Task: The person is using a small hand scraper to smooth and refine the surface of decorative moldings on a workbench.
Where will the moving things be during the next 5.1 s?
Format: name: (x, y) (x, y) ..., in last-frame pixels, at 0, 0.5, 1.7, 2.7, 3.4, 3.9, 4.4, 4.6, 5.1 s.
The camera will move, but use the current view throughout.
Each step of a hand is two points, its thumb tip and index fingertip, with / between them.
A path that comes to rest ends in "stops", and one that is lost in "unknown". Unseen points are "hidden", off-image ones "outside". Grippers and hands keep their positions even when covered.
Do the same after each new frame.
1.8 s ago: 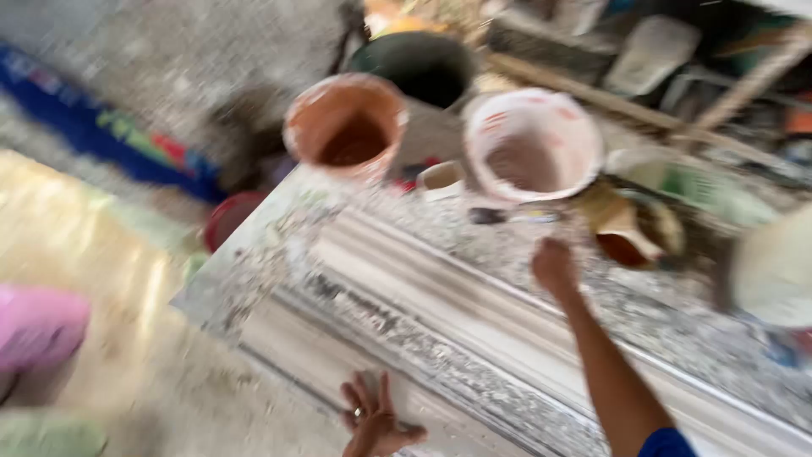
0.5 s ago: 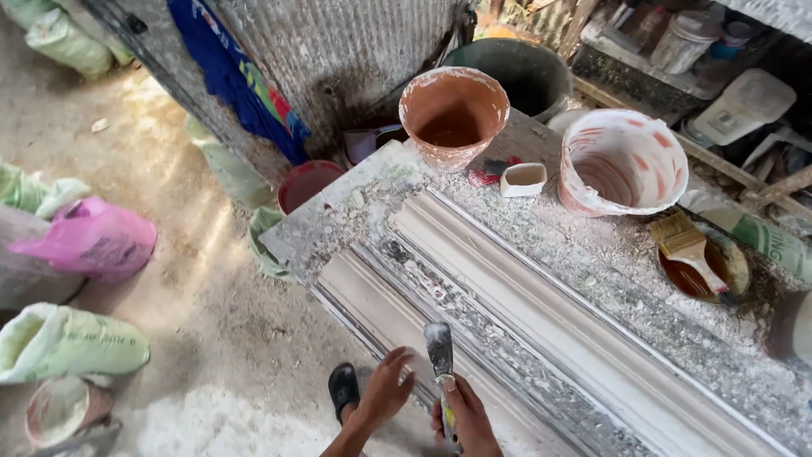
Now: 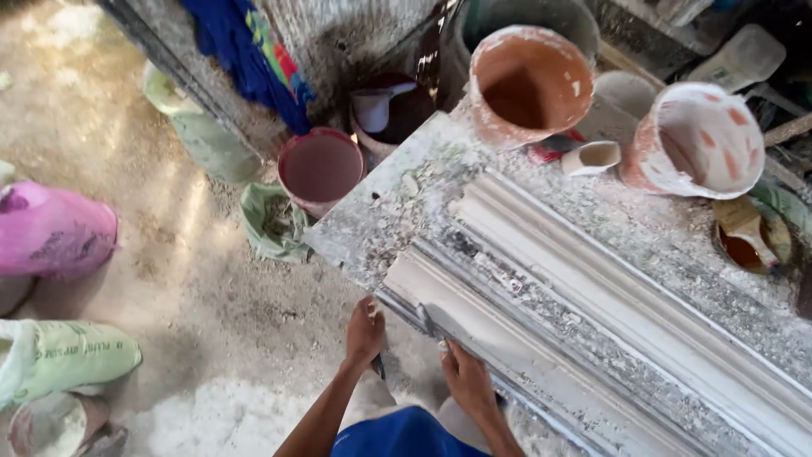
scraper with yellow-marked handle: (435, 334) (501, 326) (386, 299) (315, 295) (296, 287) (333, 300) (334, 306) (336, 307) (575, 261)
plaster-crusted scraper with gray handle: (485, 263) (485, 263) (365, 279) (282, 256) (281, 258) (294, 271) (295, 274) (294, 269) (347, 239)
left hand: (378, 311)/(370, 297) (416, 287)/(423, 282) (369, 284)/(374, 280) (284, 256)/(281, 265) (275, 256)/(286, 267) (285, 278)/(286, 269) (287, 281)/(284, 282) (284, 276)/(286, 267) (338, 252)/(337, 242)
right hand: (443, 354)/(447, 339) (494, 344)/(492, 344) (396, 320)/(394, 296) (332, 292)/(334, 289) (292, 304)/(300, 301) (330, 307)/(340, 308) (329, 312)/(334, 315) (330, 320)/(346, 310) (563, 265)/(552, 272)

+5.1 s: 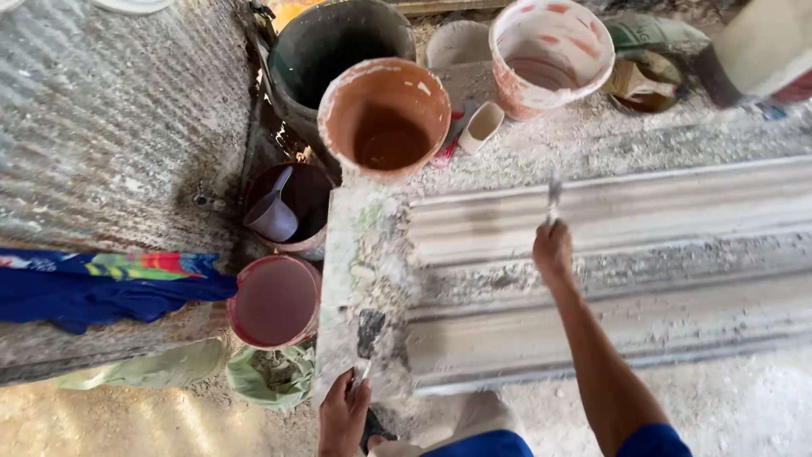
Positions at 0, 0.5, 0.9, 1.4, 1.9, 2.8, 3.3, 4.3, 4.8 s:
scraper with yellow-marked handle: (553, 213) (575, 132) stops
plaster-crusted scraper with gray handle: (363, 362) (389, 355) (507, 275) (550, 274) (526, 270) (524, 279) (626, 269) (781, 248) outside
left hand: (366, 383)/(357, 371) (405, 379)/(383, 373) (493, 309)/(476, 294) (422, 295)/(407, 283) (424, 301)/(411, 286) (472, 224)/(474, 202) (476, 224)/(476, 199) (620, 211)/(626, 180) (711, 219)/(705, 190)
right hand: (547, 224)/(542, 234) (551, 160)/(548, 159) (505, 265)/(494, 263) (543, 274)/(555, 283) (521, 272)/(532, 283) (526, 277)/(531, 269) (619, 256)/(607, 265) (775, 247)/(763, 260) outside

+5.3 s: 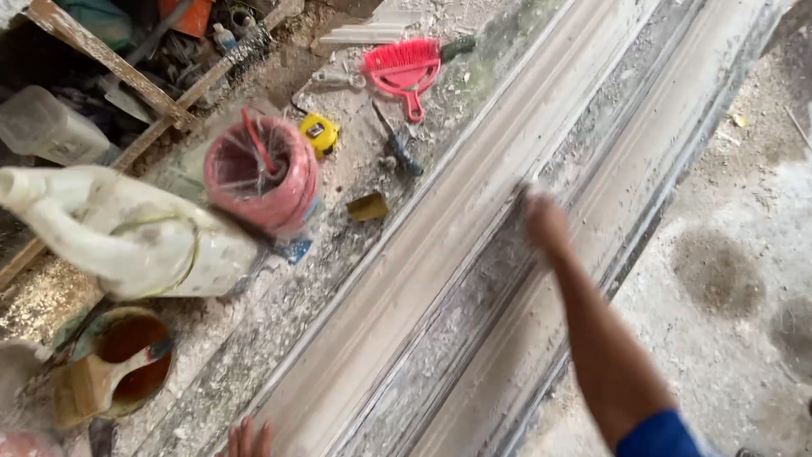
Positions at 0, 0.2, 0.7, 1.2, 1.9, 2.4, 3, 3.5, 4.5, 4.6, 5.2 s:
plaster-crusted scraper with gray handle: (529, 201) (501, 228) (543, 158) (603, 86) (629, 50) outside outside outside outside outside outside
slim dark metal tool with blue handle: (397, 142) (397, 142) (397, 142) (355, 138) (316, 140) stops
left hand: (289, 451)/(266, 419) (307, 407)/(280, 376) (416, 206)/(397, 190) (385, 147)/(372, 143) (481, 152)/(460, 126) (474, 152)/(451, 133) outside outside outside outside outside
right hand: (533, 197)/(532, 210) (508, 217)/(511, 222) (544, 156)/(545, 171) (595, 88)/(592, 98) (632, 53)/(625, 61) outside outside outside outside outside outside

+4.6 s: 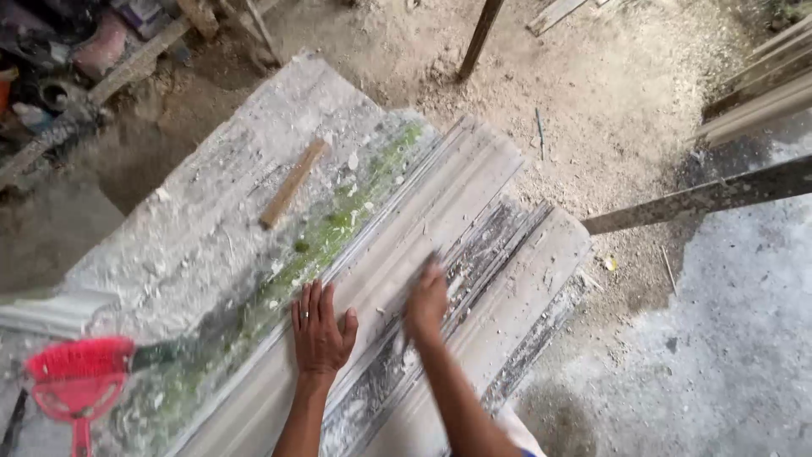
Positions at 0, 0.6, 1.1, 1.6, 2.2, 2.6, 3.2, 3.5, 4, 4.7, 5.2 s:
plaster-crusted scraper with gray handle: (422, 289) (492, 220) (497, 230) (531, 184) (555, 179) (466, 268) (536, 211) (557, 178) (582, 152) (400, 310) (376, 349)
left hand: (350, 312)/(330, 286) (351, 315)/(333, 288) (351, 315)/(333, 288) (349, 317)/(332, 290) (347, 314)/(328, 287) (348, 311)/(323, 287) (340, 309)/(311, 293) (333, 331)/(299, 330) outside outside outside
right hand: (435, 268)/(416, 281) (503, 194)/(483, 210) (500, 199)/(492, 215) (534, 165)/(524, 184) (561, 146)/(541, 174) (465, 284)/(450, 278) (514, 225)/(511, 227) (537, 192)/(519, 195) (557, 171)/(546, 166) (392, 351)/(395, 341) (371, 377)/(370, 365)

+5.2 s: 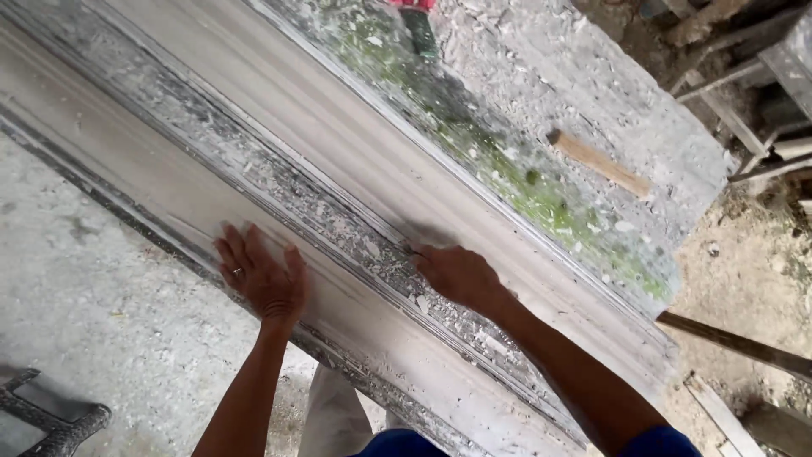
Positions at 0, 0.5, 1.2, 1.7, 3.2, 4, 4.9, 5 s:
plaster-crusted scraper with gray handle: (438, 264) (366, 211) (294, 156) (317, 174) outside outside outside outside
left hand: (296, 250)/(251, 228) (294, 248)/(249, 229) (302, 252)/(254, 229) (130, 120)/(55, 102) (100, 123)/(80, 113) outside outside outside
right hand: (413, 263)/(413, 256) (346, 211)/(352, 211) (260, 150)/(284, 161) (293, 179)/(316, 180) outside outside outside outside

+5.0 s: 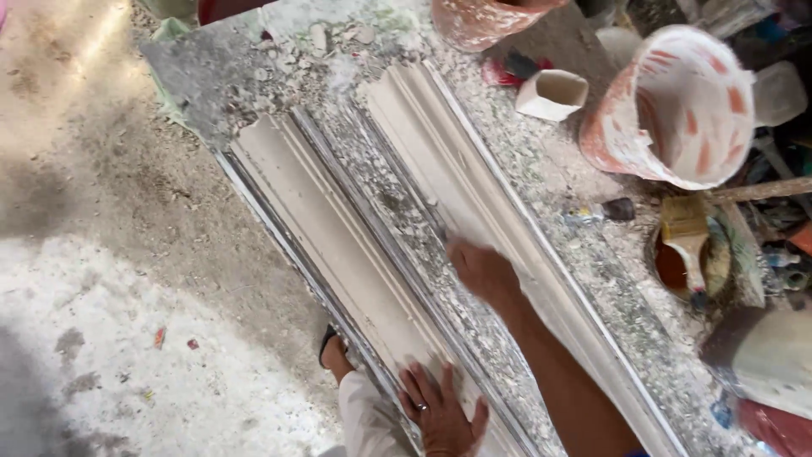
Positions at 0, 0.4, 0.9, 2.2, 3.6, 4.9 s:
plaster-crusted scraper with gray handle: (457, 248) (468, 255) (476, 269) (479, 258) (437, 201) (413, 183)
left hand: (483, 396)/(446, 365) (350, 189)/(308, 166) (323, 144)/(282, 121) (324, 152)/(286, 125) (321, 147)/(285, 128) (328, 152)/(290, 128)
right hand: (454, 247)/(451, 256) (460, 258)/(460, 258) (468, 271)/(470, 272) (463, 263)/(473, 266) (430, 195)/(432, 205) (415, 200)/(414, 191)

